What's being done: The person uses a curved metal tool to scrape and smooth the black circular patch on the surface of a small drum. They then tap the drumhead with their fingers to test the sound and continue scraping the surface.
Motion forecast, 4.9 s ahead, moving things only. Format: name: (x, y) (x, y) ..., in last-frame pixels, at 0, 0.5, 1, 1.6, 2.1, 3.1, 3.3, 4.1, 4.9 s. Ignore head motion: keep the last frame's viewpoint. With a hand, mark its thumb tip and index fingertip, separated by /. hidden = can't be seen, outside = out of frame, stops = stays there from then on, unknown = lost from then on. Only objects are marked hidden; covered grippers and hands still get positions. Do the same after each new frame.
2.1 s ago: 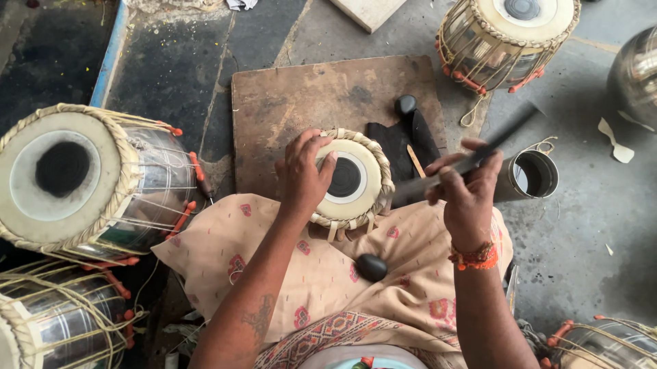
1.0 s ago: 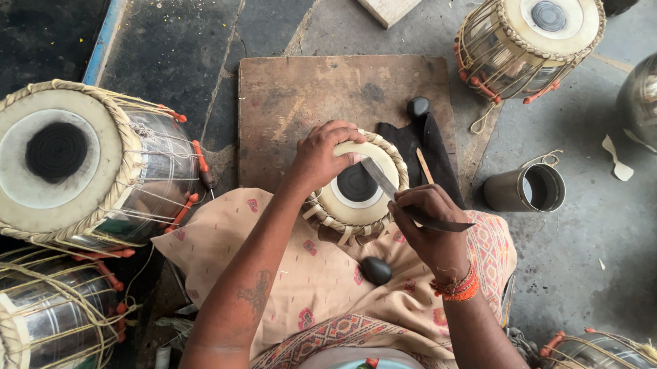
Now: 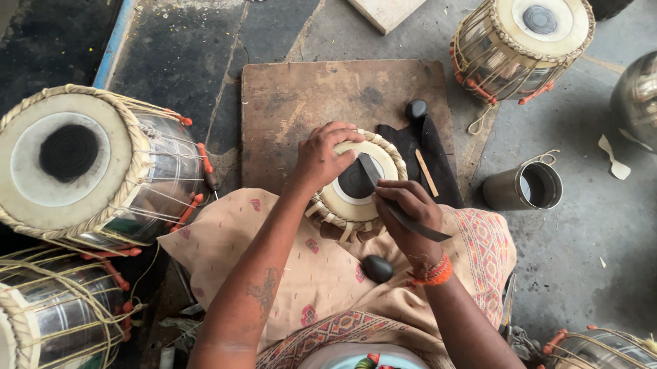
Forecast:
curved metal scraper blade: (392, 205) (399, 211) (382, 184) (447, 228) (428, 229) (402, 201) (399, 197) (392, 197) (516, 256)
left hand: (353, 154)/(357, 142) (354, 147)/(360, 133) (351, 140)/(359, 126) (352, 152)/(353, 132) (351, 195)/(354, 191) (339, 155)/(332, 151) (339, 157)/(333, 153) (338, 164)/(333, 159) (395, 155)/(393, 147)
right hand: (373, 198)/(376, 189) (381, 201)/(385, 194) (370, 184)/(374, 176) (417, 209)/(415, 198) (408, 228)/(402, 217) (382, 198)/(386, 186) (383, 194)/(386, 183) (376, 193)/(379, 184) (479, 235)/(481, 226)

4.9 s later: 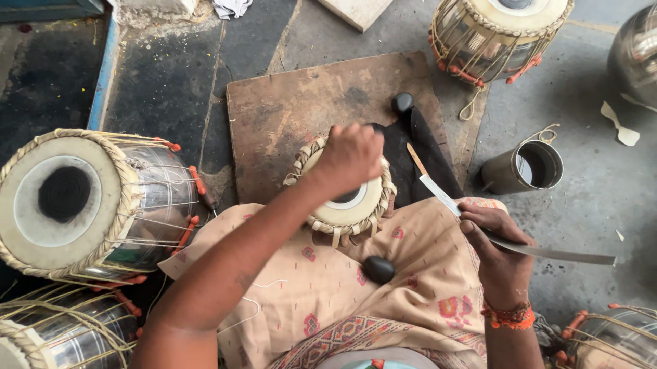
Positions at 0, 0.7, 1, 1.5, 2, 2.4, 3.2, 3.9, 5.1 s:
curved metal scraper blade: (503, 242) (476, 234) (464, 220) (507, 226) (503, 219) (412, 209) (376, 199) (408, 213) (372, 190)
left hand: (376, 155)/(372, 147) (320, 178)/(298, 151) (342, 171)/(332, 162) (367, 162)/(359, 163) (336, 219)/(340, 210) (315, 158)/(307, 140) (314, 171)/(313, 165) (289, 159)/(288, 149) (317, 164)/(305, 141)
right hand: (464, 225)/(466, 216) (434, 221)/(435, 211) (422, 206)/(423, 198) (464, 210)/(466, 202) (464, 202)/(464, 196) (386, 206)/(388, 196) (359, 195)/(360, 186) (383, 206)/(384, 197) (359, 190)/(361, 180)

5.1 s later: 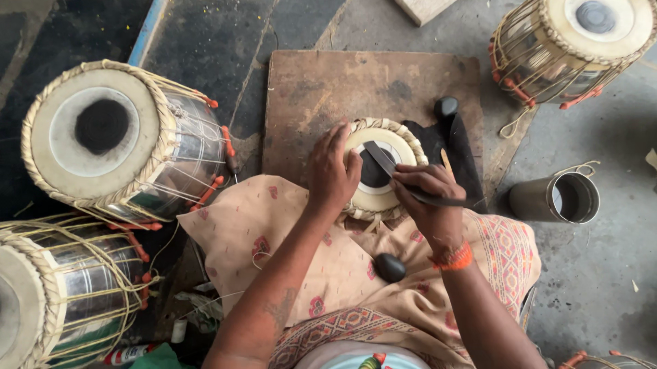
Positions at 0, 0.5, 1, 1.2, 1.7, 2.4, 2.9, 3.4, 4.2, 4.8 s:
curved metal scraper blade: (411, 189) (411, 190) (412, 191) (412, 192) (407, 192) (400, 185) (396, 183) (417, 201) (391, 182) (474, 229)
small drum with black patch and loose straps: (377, 169) (378, 169) (375, 169) (375, 169) (373, 168) (372, 167) (371, 166) (365, 166) stops
left hand: (354, 150)/(347, 124) (351, 152)/(348, 125) (350, 153)/(348, 123) (351, 154)/(350, 123) (353, 140)/(363, 117) (349, 152)/(341, 121) (347, 153)/(344, 119) (341, 124)/(346, 107) (342, 150)/(337, 121) (326, 137)/(334, 133)
right hand: (397, 185)/(401, 176) (395, 185)/(399, 175) (392, 183)/(395, 173) (391, 184)/(393, 174) (390, 186)/(393, 177) (389, 183)/(391, 173) (384, 182)/(385, 171) (398, 191)/(402, 183) (377, 177)/(380, 169) (437, 209)/(441, 201)

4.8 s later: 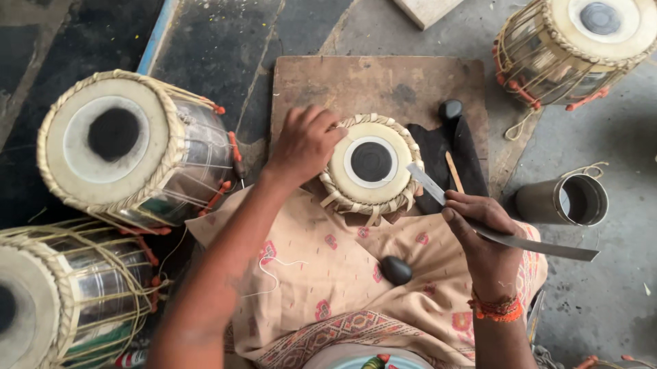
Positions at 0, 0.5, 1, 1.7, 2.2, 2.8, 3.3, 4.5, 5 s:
curved metal scraper blade: (485, 231) (500, 250) (410, 186) (396, 177) (400, 180) (414, 191) (411, 185) (398, 174) (410, 182)
left hand: (333, 139)/(341, 135) (337, 131)/(335, 121) (330, 179)/(317, 157) (350, 151)/(334, 118) (348, 151)/(339, 116) (361, 140)/(363, 107) (356, 139)/(344, 112) (356, 143)/(347, 112) (349, 126)/(352, 104)
right hand: (446, 210)/(450, 203) (459, 229)/(462, 222) (393, 179)/(397, 168) (386, 180)/(389, 170) (385, 176)/(387, 165) (398, 182)/(403, 174) (394, 174)/(397, 165) (387, 173)/(391, 164) (394, 175)/(398, 165)

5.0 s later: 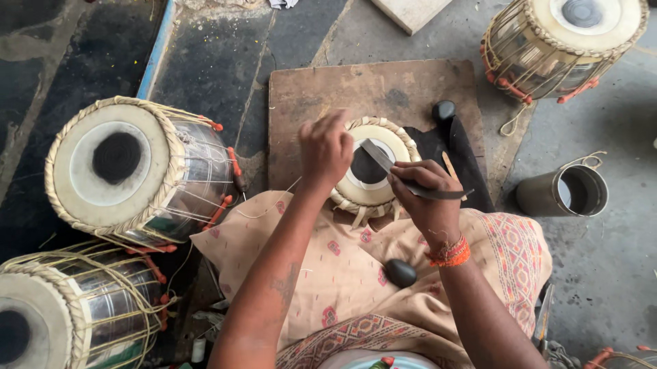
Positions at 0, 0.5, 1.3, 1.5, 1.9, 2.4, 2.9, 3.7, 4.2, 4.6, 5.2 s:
curved metal scraper blade: (407, 183) (398, 180) (396, 178) (399, 178) (431, 200) (420, 185) (400, 167) (396, 166) (392, 167) (414, 188) (392, 188)
small drum with black patch and loose straps: (370, 167) (372, 167) (370, 164) (366, 164) (368, 162) (368, 162) (370, 159) (370, 160) (369, 160) (368, 151) (368, 149)
left hand: (345, 133)/(346, 112) (346, 149)/(334, 123) (347, 140)/(347, 115) (327, 131)/(335, 116) (342, 140)/(340, 129) (317, 184)/(311, 188) (349, 146)/(331, 119) (349, 147)/(334, 116) (348, 149)/(336, 115) (349, 111)/(349, 92) (325, 133)/(324, 117)
right hand: (391, 178)/(394, 168) (386, 176)/(390, 166) (378, 174)/(383, 164) (385, 173)/(389, 165) (408, 193)/(412, 184) (402, 179)/(406, 171) (387, 167)/(391, 159) (383, 166)/(387, 159) (381, 167)/(386, 158) (396, 183)/(400, 175) (376, 185)/(378, 177)

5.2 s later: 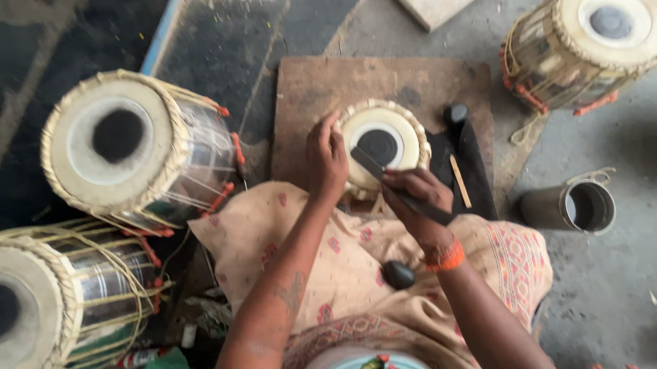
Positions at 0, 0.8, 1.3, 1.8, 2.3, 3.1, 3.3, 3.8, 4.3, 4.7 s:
curved metal scraper blade: (400, 192) (400, 190) (420, 175) (404, 162) (404, 161) (419, 172) (421, 173) (422, 172) (438, 179) (427, 172)
left hand: (336, 129)/(335, 113) (338, 126)/(336, 111) (344, 124)/(344, 97) (346, 128)/(344, 102) (340, 129)/(341, 105) (432, 291)/(440, 260) (454, 310)/(462, 278) (443, 286)/(450, 257) (328, 130)/(330, 129) (331, 169)/(322, 171)
right hand: (384, 188)/(387, 179) (383, 187)/(388, 176) (404, 165)/(410, 157) (392, 160)/(398, 152) (392, 159)/(397, 149) (395, 160)/(403, 157) (395, 159)/(402, 156) (397, 159)/(404, 159) (409, 164)/(417, 158) (402, 162)/(409, 156)

